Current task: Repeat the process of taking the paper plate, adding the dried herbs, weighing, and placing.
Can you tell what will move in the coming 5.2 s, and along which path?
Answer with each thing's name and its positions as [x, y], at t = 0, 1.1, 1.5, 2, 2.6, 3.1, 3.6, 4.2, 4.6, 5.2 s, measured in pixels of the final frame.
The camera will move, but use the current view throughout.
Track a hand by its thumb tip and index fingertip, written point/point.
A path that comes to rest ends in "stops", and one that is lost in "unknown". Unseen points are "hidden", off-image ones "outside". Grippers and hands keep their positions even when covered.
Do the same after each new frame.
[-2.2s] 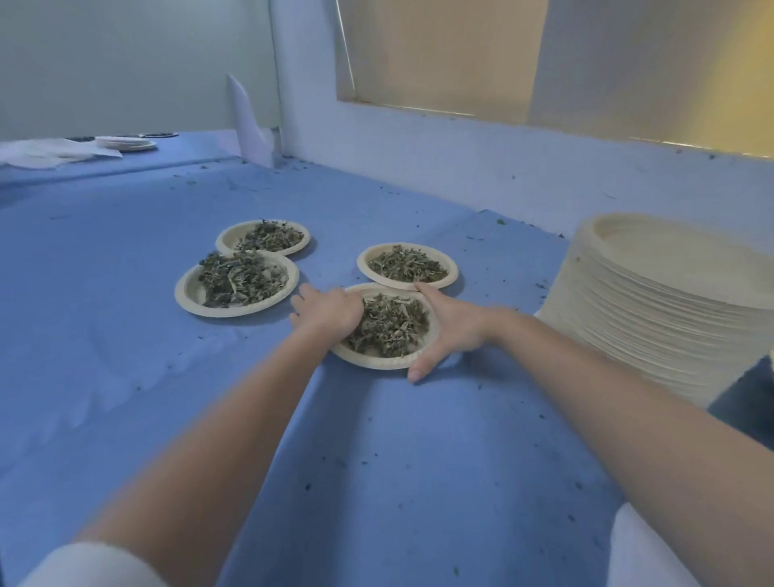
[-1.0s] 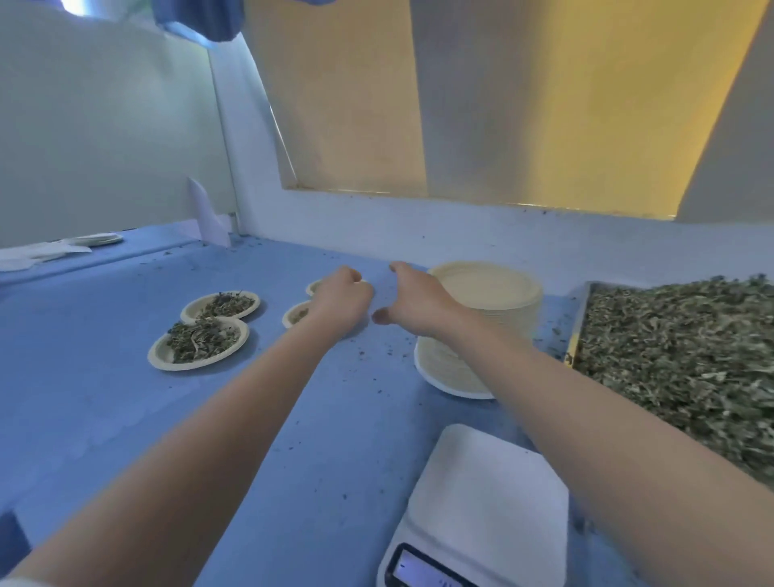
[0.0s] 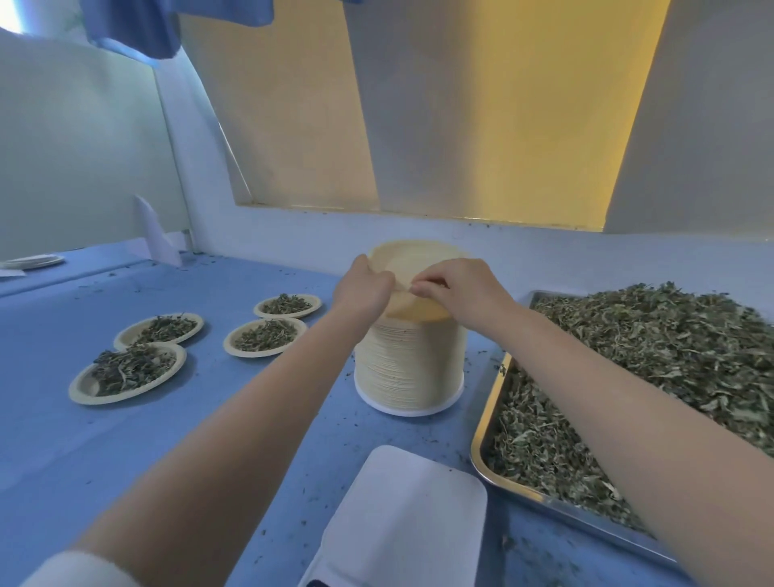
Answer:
beige paper plate: [416, 276] [402, 491] [405, 499] stops
handful of dried herbs: hidden hidden hidden hidden [567, 433] [596, 447] [559, 397] [412, 484] [405, 492] [405, 492]
left hand: [386, 272]/[385, 266] [341, 503]/[330, 509] [343, 444]/[356, 440] [388, 432]/[396, 440] [543, 430]/[564, 425] [585, 452]/[582, 443] [537, 405]/[551, 382] [370, 441]/[408, 437] [390, 421]/[412, 417] [370, 442]/[385, 439]
right hand: [413, 283]/[411, 292] [397, 566]/[394, 549] [392, 499]/[387, 479] [405, 472]/[394, 461] [553, 455]/[562, 413] [581, 483]/[583, 438] [562, 408]/[558, 378] [390, 459]/[409, 440] [410, 434]/[416, 425] [405, 440]/[403, 438]

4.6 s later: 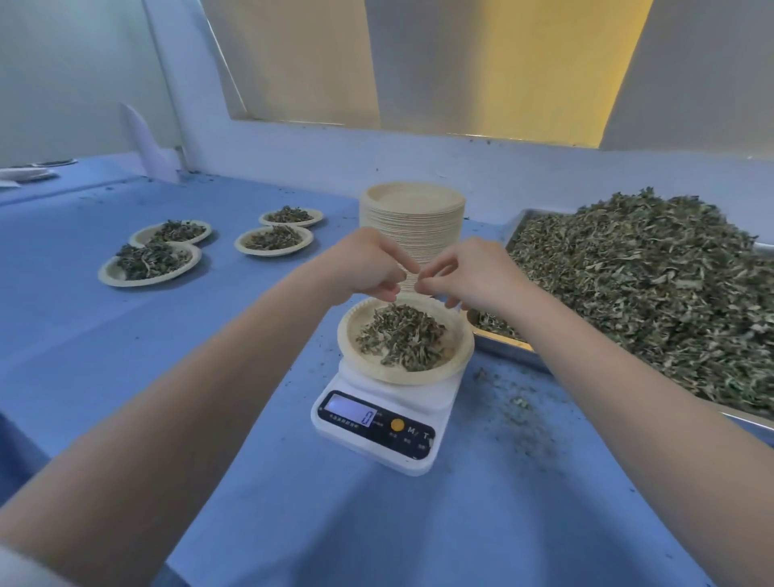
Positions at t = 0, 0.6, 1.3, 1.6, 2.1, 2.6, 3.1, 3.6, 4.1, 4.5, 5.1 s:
handful of dried herbs: hidden hidden [579, 339] [561, 334] [580, 300] [485, 276] [420, 288] [420, 272] [456, 267] [519, 300] hidden
left hand: [395, 277]/[413, 274] [378, 293]/[391, 290] [553, 331]/[560, 335] [541, 332]/[537, 337] [560, 301]/[559, 298] [475, 261]/[493, 266] [418, 275]/[427, 269] [426, 262]/[426, 261] [449, 261]/[458, 260] [520, 299]/[516, 306] [374, 284]/[382, 270]
right hand: [411, 287]/[416, 283] [407, 293]/[406, 291] [563, 354]/[568, 345] [545, 352]/[567, 353] [585, 299]/[546, 295] [472, 273]/[470, 267] [413, 281]/[409, 273] [415, 261]/[414, 256] [450, 257]/[447, 252] [507, 298]/[508, 293] [431, 381]/[423, 290]

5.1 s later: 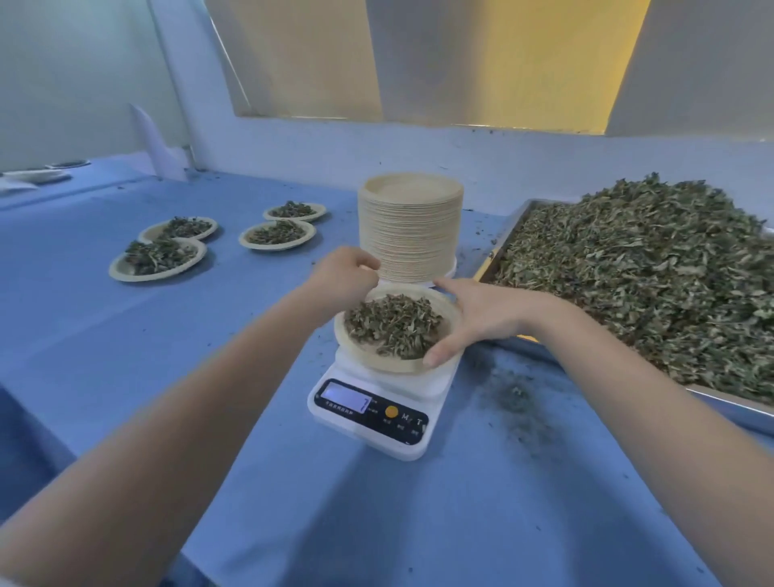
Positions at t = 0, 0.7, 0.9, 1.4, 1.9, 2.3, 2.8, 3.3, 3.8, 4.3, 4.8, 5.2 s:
beige paper plate: [398, 327] [360, 292] [301, 283] [281, 290] [297, 245] [292, 242] stops
beige paper plate: [410, 189] [410, 189] [410, 189] [410, 189] [410, 189] [410, 189] [410, 189] [409, 185] [416, 162] [414, 186] [404, 322] [404, 331]
left hand: [370, 274]/[378, 261] [313, 263]/[306, 263] [244, 261]/[240, 257] [241, 272]/[252, 279] [261, 242]/[268, 240] [260, 241]/[260, 237] [340, 182]/[349, 188] [381, 194]/[375, 197] [377, 156]/[372, 167] [358, 197]/[354, 205] [346, 318]/[342, 320] [361, 301]/[349, 293]
right hand: [422, 368]/[419, 280] [373, 338]/[389, 242] [312, 323]/[329, 237] [288, 315]/[295, 272] [333, 246]/[338, 242] [319, 236]/[319, 230] [365, 171]/[364, 160] [447, 198]/[457, 183] [455, 163]/[463, 161] [459, 190]/[484, 189] [441, 330]/[466, 343] [439, 313]/[464, 313]

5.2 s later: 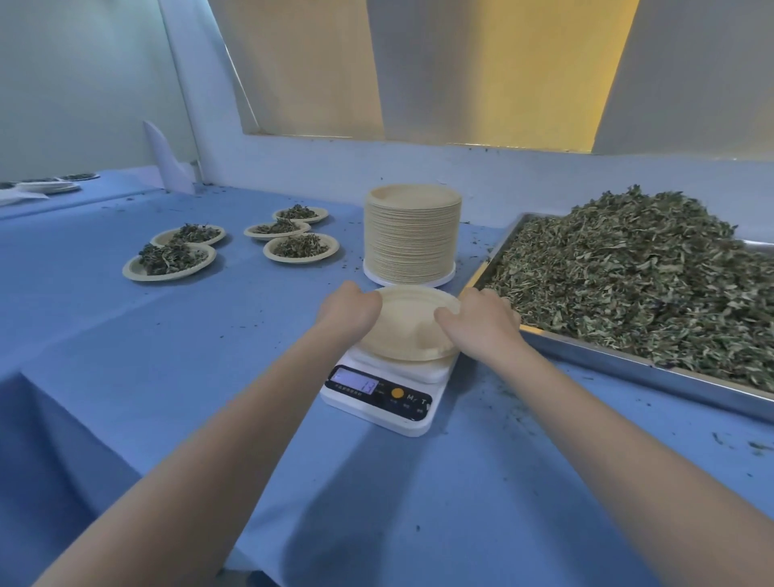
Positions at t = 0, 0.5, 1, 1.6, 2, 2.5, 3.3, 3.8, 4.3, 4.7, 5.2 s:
handful of dried herbs: hidden hidden hidden hidden hidden hidden hidden [583, 323] [575, 278] [474, 247] [409, 317]
left hand: [369, 294]/[356, 289] [385, 281]/[378, 262] [456, 273]/[458, 262] [402, 282]/[400, 264] [365, 280]/[366, 262] [343, 292]/[341, 279] [472, 271]/[480, 264] [558, 313]/[541, 314] [558, 273]/[563, 274] [459, 242]/[468, 251] [395, 263]/[400, 269]
right hand: [441, 306]/[464, 307] [430, 298]/[444, 291] [474, 291]/[484, 285] [418, 401]/[428, 291] [416, 400]/[417, 279] [414, 398]/[428, 283] [468, 299]/[483, 266] [574, 341]/[594, 320] [547, 296]/[551, 265] [450, 262]/[449, 236] [391, 276]/[400, 267]

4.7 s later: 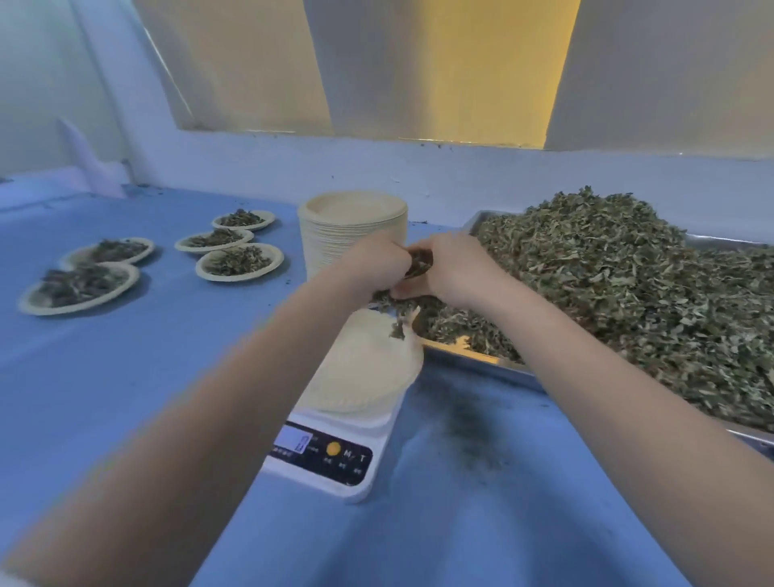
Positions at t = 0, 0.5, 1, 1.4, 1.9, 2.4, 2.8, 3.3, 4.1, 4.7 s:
handful of dried herbs: [412, 271] [343, 356] [343, 356] [343, 356] [343, 356] [343, 356] [343, 356] hidden hidden hidden
handful of dried herbs: hidden hidden hidden hidden [462, 324] [441, 322] [431, 268] [365, 341] hidden hidden
left hand: [396, 265]/[408, 273] [323, 295]/[333, 298] [304, 309]/[316, 299] [323, 304]/[335, 295] [439, 305]/[449, 313] [434, 289]/[449, 292] [413, 266]/[434, 258] [302, 280]/[330, 277] [303, 296]/[329, 295] [296, 309]/[322, 306]
right hand: [386, 291]/[386, 258] [317, 312]/[330, 298] [308, 323]/[320, 310] [333, 322]/[341, 308] [458, 345]/[460, 320] [433, 336]/[448, 335] [428, 273]/[427, 278] [344, 301]/[348, 286] [345, 316]/[350, 304] [343, 324]/[356, 307]

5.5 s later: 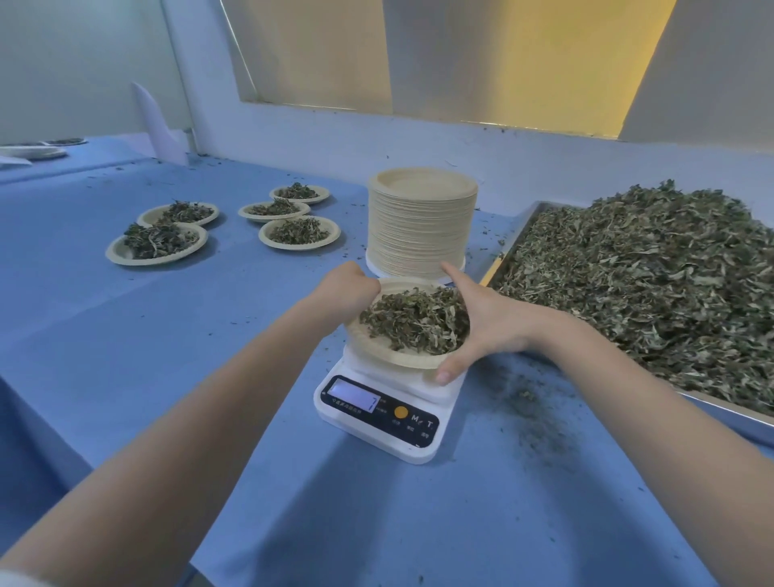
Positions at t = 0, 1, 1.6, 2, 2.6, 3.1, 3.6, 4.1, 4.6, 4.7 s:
beige paper plate: [410, 322] [201, 292] [177, 235] [170, 227] stops
beige paper plate: [423, 184] [423, 184] [423, 184] [423, 184] [423, 184] [422, 189] [424, 178] [432, 161] [409, 262] [410, 281]
left hand: [369, 288]/[371, 290] [163, 271]/[163, 272] [145, 235]/[142, 235] [154, 225]/[152, 215] [323, 172]/[318, 177] [400, 185]/[375, 190] [385, 177]/[369, 174] [384, 165]/[377, 165] [346, 276]/[333, 262] [349, 295]/[338, 283]
right hand: [432, 381]/[436, 258] [200, 318]/[207, 258] [185, 252]/[207, 224] [180, 242]/[207, 217] [312, 182]/[338, 143] [446, 186]/[464, 191] [460, 175]/[474, 170] [482, 160]/[495, 148] [449, 268]/[464, 260] [450, 292]/[466, 285]

